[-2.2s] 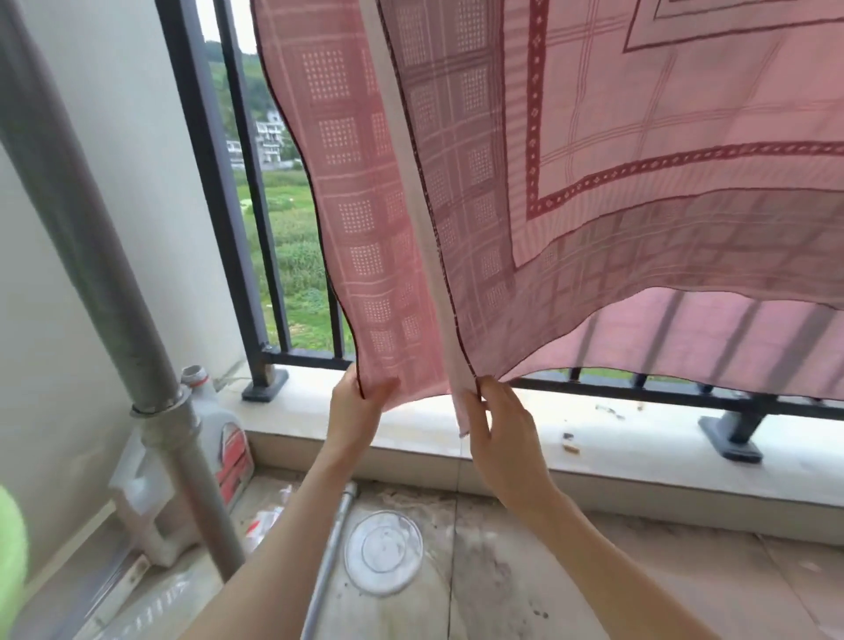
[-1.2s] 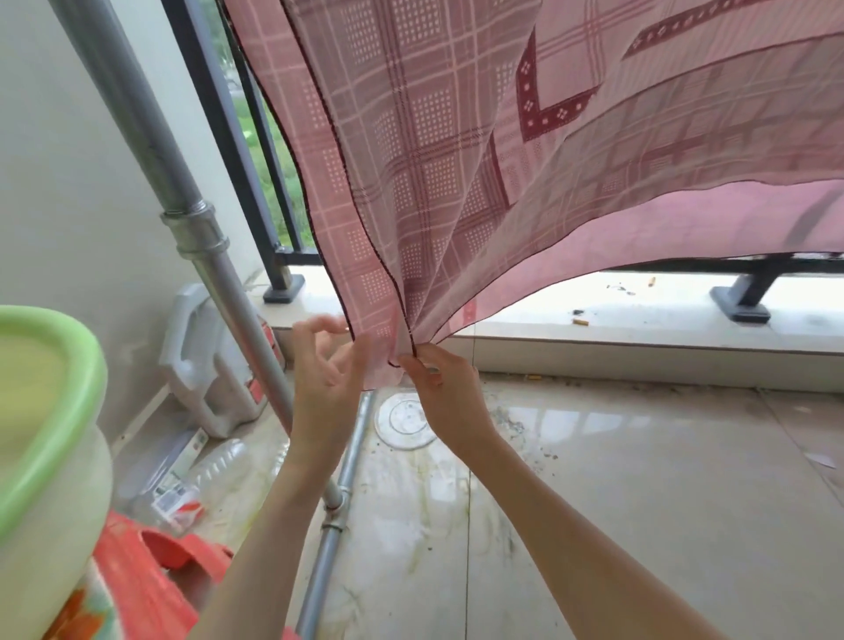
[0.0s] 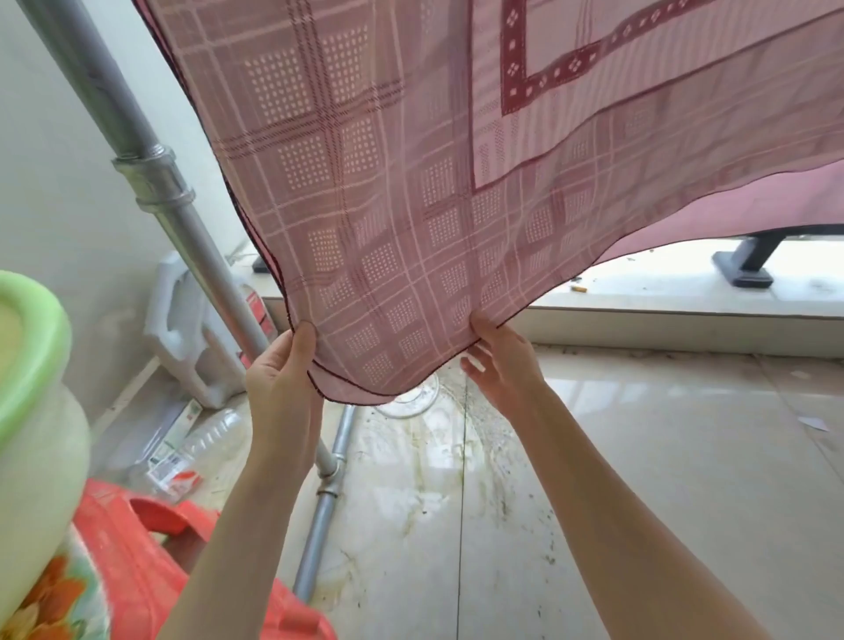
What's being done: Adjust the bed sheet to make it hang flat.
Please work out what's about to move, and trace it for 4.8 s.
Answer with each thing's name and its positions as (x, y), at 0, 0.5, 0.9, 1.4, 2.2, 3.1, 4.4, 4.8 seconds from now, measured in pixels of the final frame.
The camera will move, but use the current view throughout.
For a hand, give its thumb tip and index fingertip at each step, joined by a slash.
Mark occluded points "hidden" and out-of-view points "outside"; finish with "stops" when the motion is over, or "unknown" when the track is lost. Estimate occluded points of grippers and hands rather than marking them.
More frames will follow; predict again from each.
pink patterned bed sheet: (475, 139) (452, 161) (452, 180) (428, 196) (474, 178) (628, 174) (663, 190) (684, 174)
left hand: (311, 323)/(333, 323) (255, 320)/(285, 347) (333, 364)/(329, 383) (323, 382)/(322, 370) (323, 390)/(317, 377) (575, 337)/(573, 329) (505, 359)/(509, 351) (512, 365)/(514, 356)
right hand: (465, 315)/(463, 315) (422, 341)/(417, 334) (416, 350)/(411, 347) (405, 368)/(401, 364) (621, 316)/(614, 311) (630, 380)/(627, 375) (773, 386)/(777, 371) (775, 399)/(789, 382)

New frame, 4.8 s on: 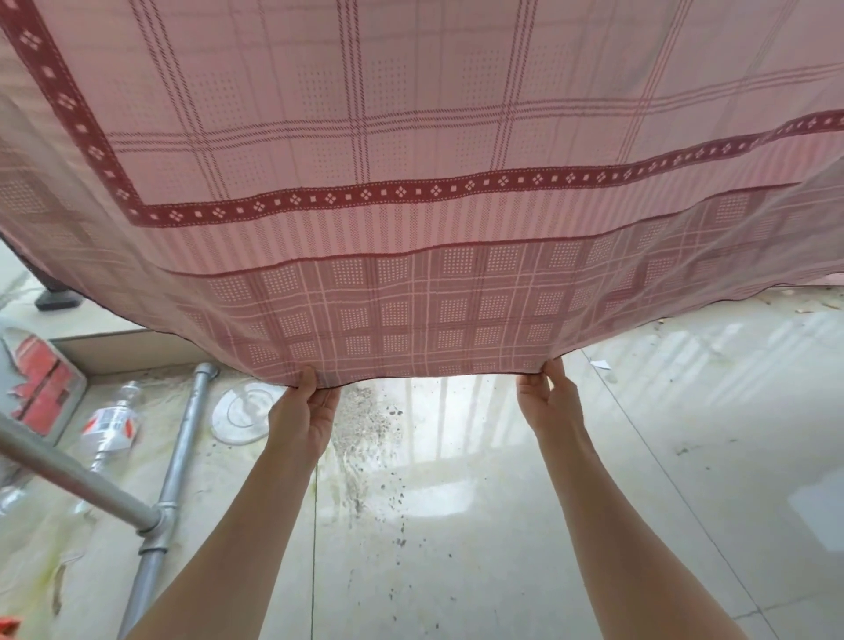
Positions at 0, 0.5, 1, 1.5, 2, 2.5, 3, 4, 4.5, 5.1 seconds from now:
pink patterned bed sheet: (429, 172) (441, 135) (524, 116) (660, 144) (648, 164) (678, 187) (690, 185) (767, 137) (783, 168) (788, 163)
left hand: (317, 367)/(317, 358) (306, 339)/(302, 335) (364, 323)/(368, 321) (614, 312)/(612, 303) (561, 329)/(559, 322) (559, 321)/(557, 319) (548, 310)/(546, 312) (693, 306)/(701, 302) (696, 299)/(716, 298) (694, 307)/(711, 304)
right hand: (530, 354)/(541, 338) (582, 312)/(585, 304) (649, 279)/(630, 274) (642, 316)/(642, 311) (712, 289)/(685, 281) (727, 329)/(727, 325) (771, 310)/(755, 302) (843, 288)/(816, 290) (799, 297)/(799, 296) (781, 288)/(783, 284)

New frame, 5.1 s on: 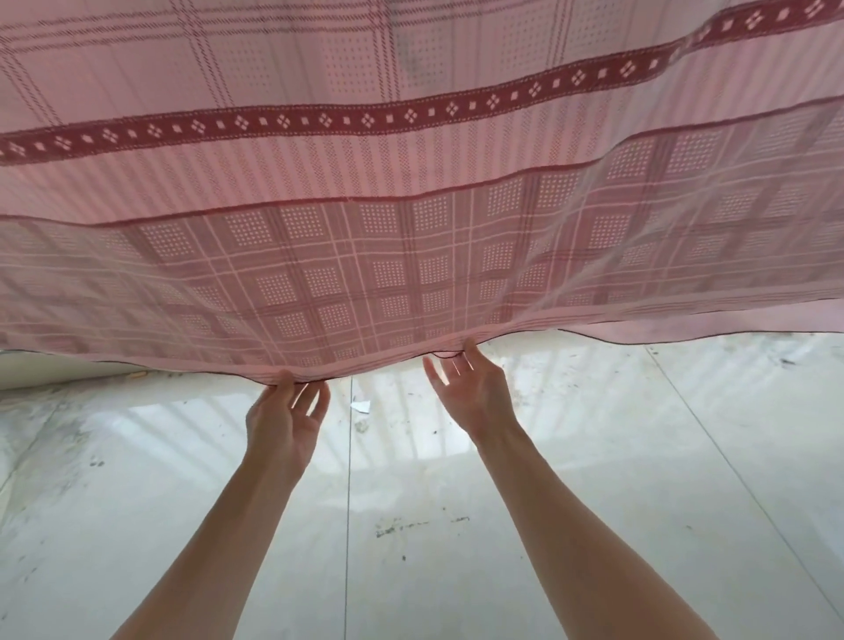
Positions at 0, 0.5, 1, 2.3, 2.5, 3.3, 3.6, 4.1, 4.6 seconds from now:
pink patterned bed sheet: (422, 172) (451, 184) (470, 182) (540, 173) (554, 165) (590, 130) (634, 128) (652, 88) (729, 69)
left hand: (297, 372)/(300, 371) (401, 341)/(399, 333) (391, 340)/(383, 332) (383, 336)/(376, 331) (379, 335)/(371, 333) (443, 329)/(444, 324) (610, 317)/(614, 315) (596, 310)/(601, 306) (676, 322)/(682, 316)
right hand: (454, 339)/(451, 334) (475, 363)/(472, 357) (466, 362)/(467, 359) (671, 307)/(668, 306) (665, 308)/(660, 305) (659, 327)/(662, 325) (725, 307)/(713, 302) (833, 289)/(841, 284) outside

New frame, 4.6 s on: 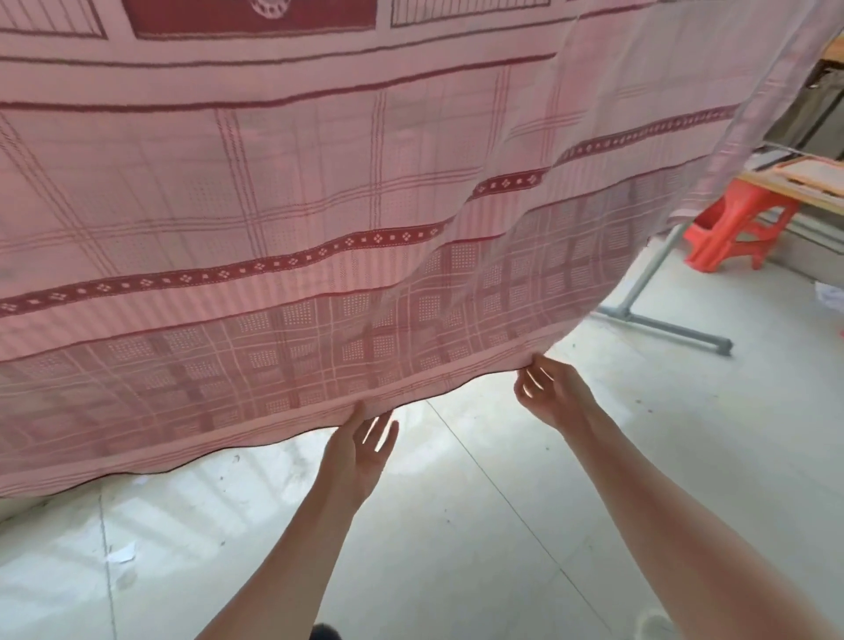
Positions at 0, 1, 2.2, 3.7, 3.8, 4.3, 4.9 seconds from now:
pink patterned bed sheet: (356, 205) (500, 222) (534, 180) (359, 156) stops
left hand: (373, 403)/(376, 397) (460, 331)/(465, 331) (543, 282)/(544, 280) (532, 314)/(524, 315) (523, 329)/(507, 320) (777, 91)/(662, 144) unknown
right hand: (523, 360)/(527, 356) (545, 303)/(552, 303) (619, 240)/(595, 255) (577, 298)/(572, 305) (564, 313)/(561, 314) (800, 124)/(763, 108) outside

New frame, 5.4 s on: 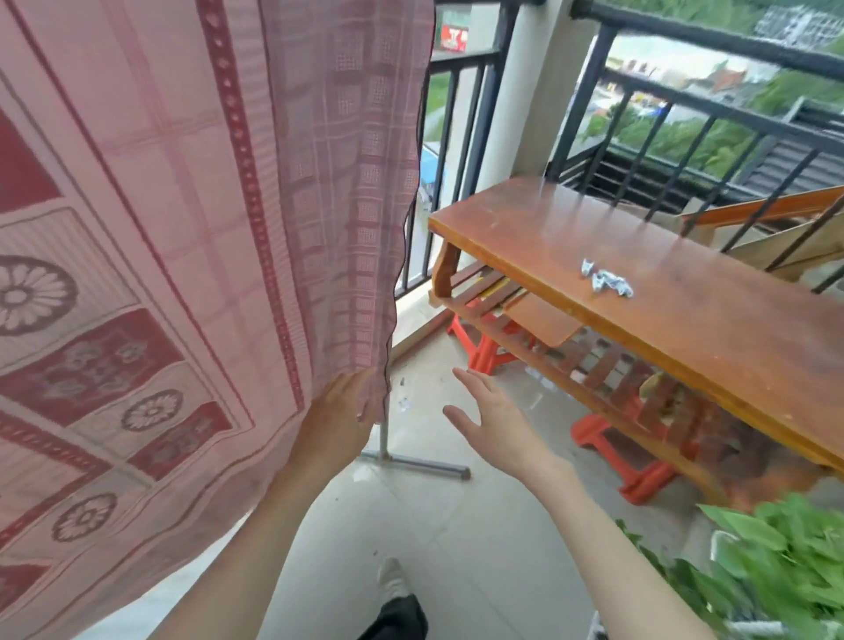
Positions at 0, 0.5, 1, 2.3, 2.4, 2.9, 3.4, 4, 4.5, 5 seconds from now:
pink patterned bed sheet: (185, 271) (240, 222) (233, 222) (280, 269) (276, 262) (273, 267) (304, 256) (330, 174) (431, 70) (475, 17)
left hand: (375, 393)/(377, 365) (396, 307)/(379, 305) (385, 305)/(400, 311) (413, 324)/(425, 334) (413, 322)/(424, 331) (417, 319)/(431, 322) (404, 283)/(396, 289) (404, 229)/(419, 234) (421, 28)/outside outside
right hand: (445, 406)/(453, 366) (429, 289)/(423, 276) (414, 279)/(395, 281) (407, 270)/(421, 267) (415, 278)/(427, 275) (409, 291)/(416, 299) (404, 278)/(403, 281) (411, 228)/(420, 226) (407, 17)/(379, 30) outside

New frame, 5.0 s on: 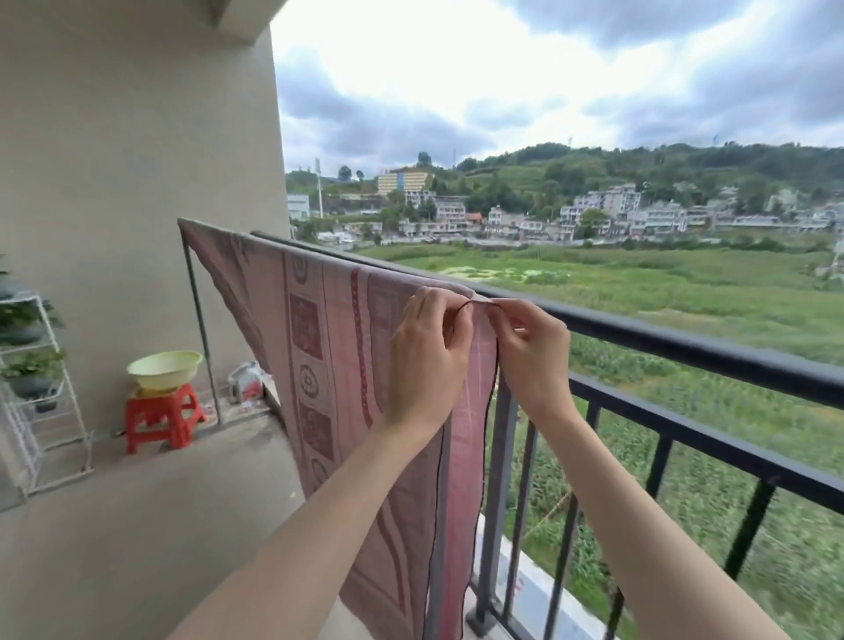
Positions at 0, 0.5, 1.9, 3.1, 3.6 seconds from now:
pink patterned bed sheet: (336, 376) (333, 363) (459, 375) stops
left hand: (467, 305)/(468, 306) (427, 294)/(442, 271) (124, 302)/(138, 276) (94, 248)/(95, 235) (94, 242)/(101, 236)
right hand: (491, 307)/(480, 302) (467, 280)/(464, 283) (166, 295)/(176, 254) (117, 241)/(124, 226) (121, 234)/(128, 221)

